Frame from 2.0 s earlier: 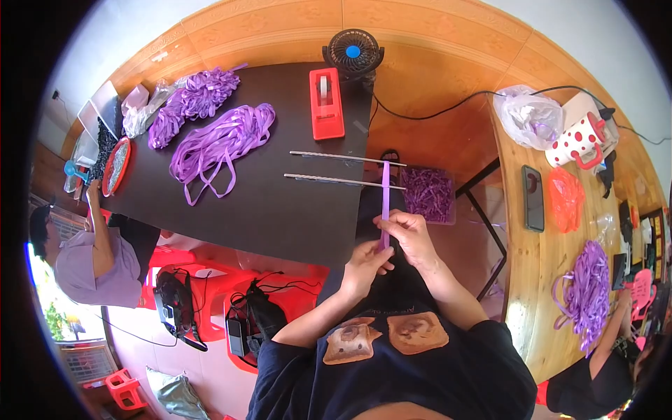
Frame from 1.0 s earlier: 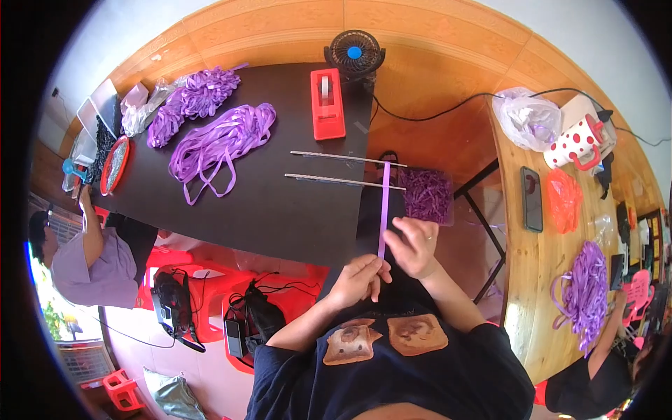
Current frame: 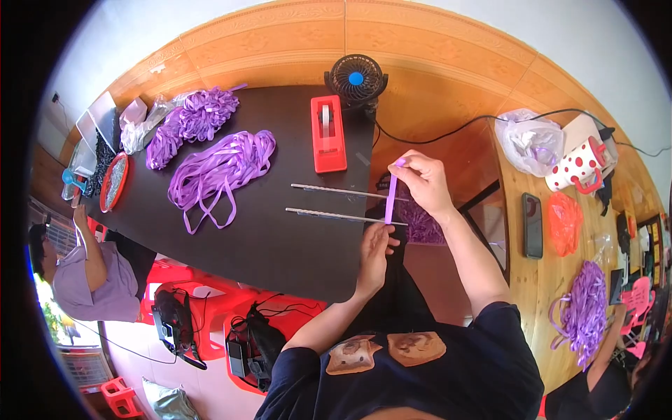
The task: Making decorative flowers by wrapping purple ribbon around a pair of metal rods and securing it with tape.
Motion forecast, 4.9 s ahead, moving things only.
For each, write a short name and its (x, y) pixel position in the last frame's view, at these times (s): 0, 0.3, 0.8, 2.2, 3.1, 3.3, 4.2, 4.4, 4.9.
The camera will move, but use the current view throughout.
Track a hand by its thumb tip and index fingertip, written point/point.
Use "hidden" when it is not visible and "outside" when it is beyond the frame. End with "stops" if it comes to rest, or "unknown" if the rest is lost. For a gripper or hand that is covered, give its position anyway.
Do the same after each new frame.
purple ribbon loop: (392, 194) (388, 204) (385, 210) (383, 212) (386, 213) (385, 214) (391, 223) (391, 226) hidden
left hand: (386, 233)/(388, 222) (387, 211)/(383, 196) (385, 212)/(388, 210) (368, 219)/(380, 216) (361, 213)/(389, 224) (361, 214)/(392, 223) (368, 216)/(398, 225) (368, 216)/(398, 225) (373, 220)/(396, 217)
right hand: (394, 171)/(397, 175) (386, 190)/(386, 194) (393, 222)/(389, 215) (384, 231)/(380, 238) (386, 232)/(384, 241) (392, 235)/(388, 239) (329, 144)/(333, 152) (330, 142)/(331, 147) (336, 161)/(337, 169)

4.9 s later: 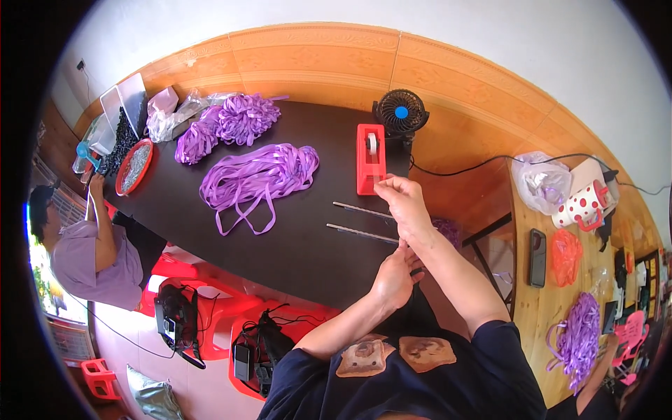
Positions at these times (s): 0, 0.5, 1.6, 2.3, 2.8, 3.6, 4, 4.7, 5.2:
right hand: (377, 187)/(377, 194) (377, 191)/(380, 195) (420, 241)/(425, 241) (414, 238)/(424, 241) (414, 234)/(431, 238) (427, 245)/(419, 241) (410, 243)/(405, 244) (426, 238)/(423, 213) (418, 237)/(418, 211)

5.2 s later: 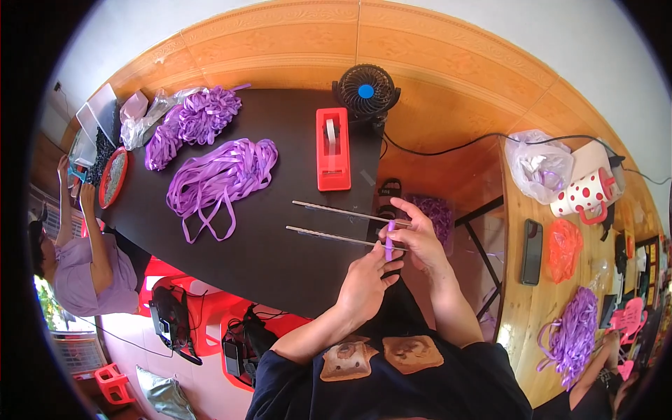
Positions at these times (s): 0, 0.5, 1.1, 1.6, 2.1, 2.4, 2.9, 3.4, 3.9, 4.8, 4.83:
right hand: (391, 234)/(393, 201) (396, 234)/(382, 204) (387, 227)/(381, 223) (382, 230)/(383, 230) (395, 239)/(394, 236) (407, 239)/(397, 207) (380, 219)/(375, 207) (400, 222)/(385, 203) (452, 219)/(453, 213) (408, 349)/(397, 330) (432, 364)/(412, 340)

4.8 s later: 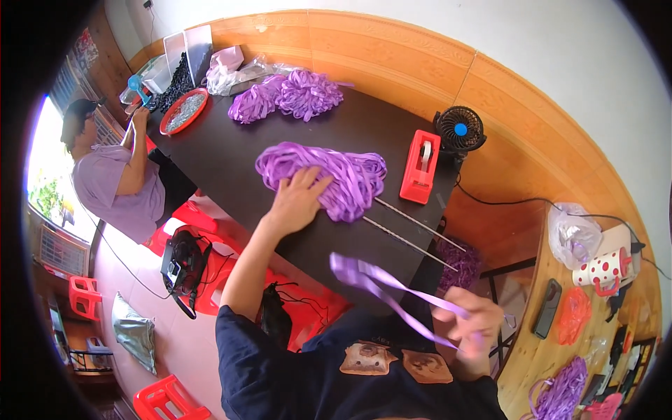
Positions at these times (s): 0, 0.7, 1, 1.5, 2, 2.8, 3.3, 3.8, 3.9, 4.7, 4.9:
purple ribbon loop: (397, 294) (466, 320) (469, 304) (442, 293) (454, 289) (444, 251) (441, 258) (445, 269) (452, 285) (460, 313) (459, 310)
left hand: (318, 200)/(329, 177) (418, 313)/(421, 316) (428, 296)/(429, 299) (445, 290)/(443, 297) (444, 308)/(448, 307) (446, 233)/(455, 210) (443, 235)/(450, 203) (454, 257)/(463, 220) (460, 285)/(476, 253) (455, 312)/(458, 312) (455, 305)/(457, 308)
right hand: (471, 358)/(454, 338) (541, 332)/(517, 326) (511, 307)/(514, 288) (443, 291)/(448, 268) (461, 281)/(468, 266) (449, 290)/(449, 289) (444, 310)/(445, 308) (440, 314)/(441, 311) (447, 314)/(448, 309) (467, 307)/(470, 299) (465, 309)/(469, 300)

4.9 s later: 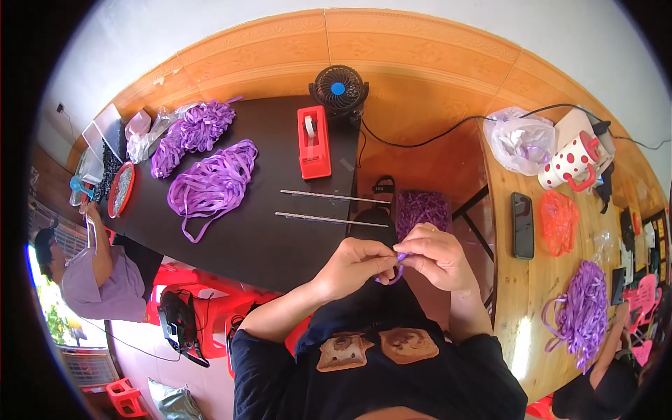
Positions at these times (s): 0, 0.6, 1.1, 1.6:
purple ribbon loop: (398, 267) (398, 264) (407, 263) (412, 251)
left hand: (392, 263)/(398, 264) (393, 272)/(393, 282) (401, 276)/(408, 279) (393, 270)/(401, 274)
right hand: (404, 263)/(400, 253) (406, 274)/(404, 268) (419, 255)/(415, 242) (434, 238)/(424, 230)

